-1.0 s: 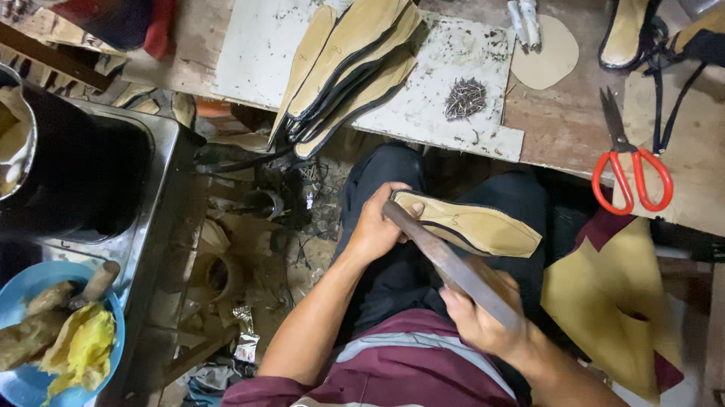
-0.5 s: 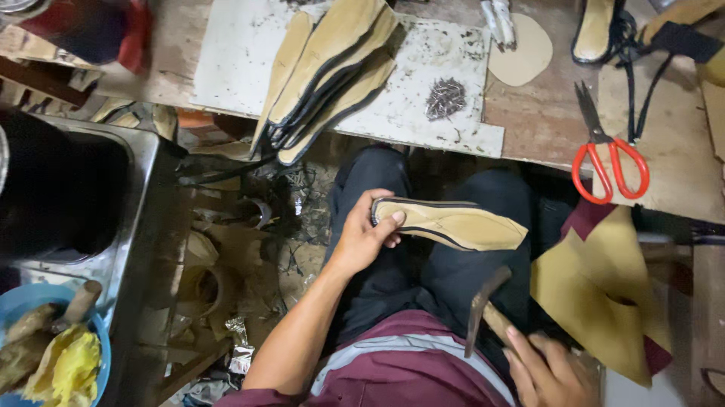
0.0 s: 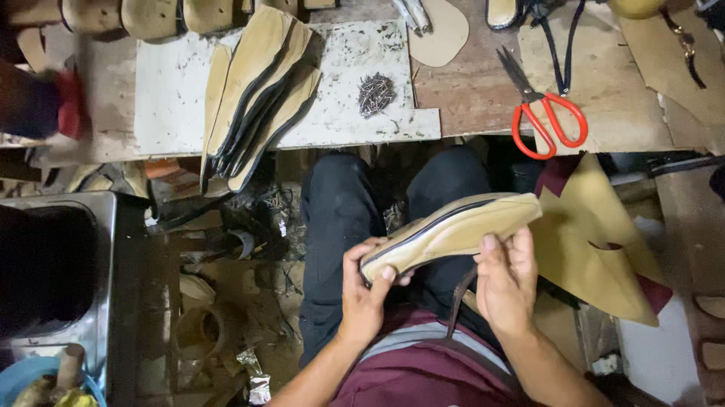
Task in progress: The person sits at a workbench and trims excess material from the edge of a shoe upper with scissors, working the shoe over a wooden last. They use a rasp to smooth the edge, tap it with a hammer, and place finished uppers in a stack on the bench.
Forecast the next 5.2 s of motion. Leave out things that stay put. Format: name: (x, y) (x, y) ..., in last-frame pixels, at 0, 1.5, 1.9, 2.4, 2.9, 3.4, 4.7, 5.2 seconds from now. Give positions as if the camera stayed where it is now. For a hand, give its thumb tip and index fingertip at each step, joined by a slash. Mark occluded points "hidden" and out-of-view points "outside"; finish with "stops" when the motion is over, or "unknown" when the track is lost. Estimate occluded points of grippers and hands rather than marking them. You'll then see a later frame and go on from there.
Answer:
wooden shoe last with tan insole: (451, 232) (374, 247) (375, 245) (376, 245) (406, 244) (426, 252) stops
cobbler's hammer with wooden handle: (467, 300) (467, 300) (467, 300) (467, 300) (467, 300) (467, 300) (477, 300) (485, 250)
small metal nail: hidden hidden hidden (378, 102) (424, 177) (451, 220) (435, 218) (438, 216)
left hand: (390, 270)/(375, 249) (354, 214)/(359, 204) (357, 212)/(363, 203) (357, 212)/(362, 202) (406, 205)/(405, 194) (439, 222)/(444, 208) (430, 218)/(434, 216) (433, 218)/(437, 214)
right hand: (489, 240)/(502, 207) (383, 107)/(385, 92) (374, 103)/(371, 83) (381, 103)/(387, 98) (433, 169)/(431, 166) (459, 218)/(455, 217) (468, 320)/(476, 282) (481, 275)/(491, 246)

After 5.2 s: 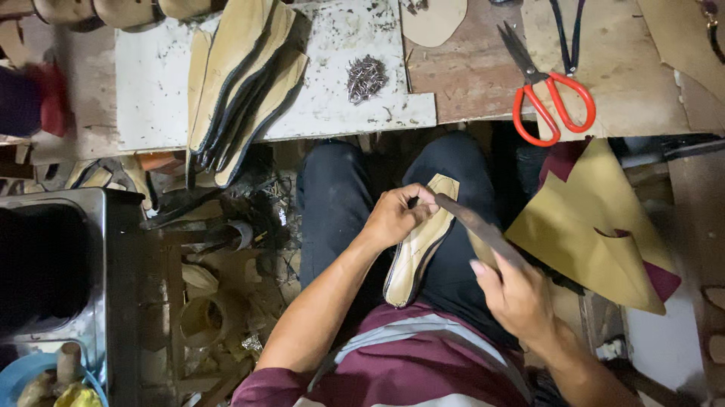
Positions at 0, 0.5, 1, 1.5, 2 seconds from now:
wooden shoe last with tan insole: (420, 240) (418, 240) (418, 239) (417, 238) (404, 254)
cobbler's hammer with wooden handle: (481, 243) (477, 231) (479, 232) (481, 276) (494, 302)
left hand: (430, 207)/(434, 203) (432, 209)/(432, 204) (435, 218)/(426, 190) (436, 220)/(427, 186) (401, 238)/(414, 183)
right hand: (478, 267)/(488, 237) (477, 255)/(487, 219) (478, 260)/(487, 228) (487, 299)/(489, 268) (545, 226)/(555, 200)

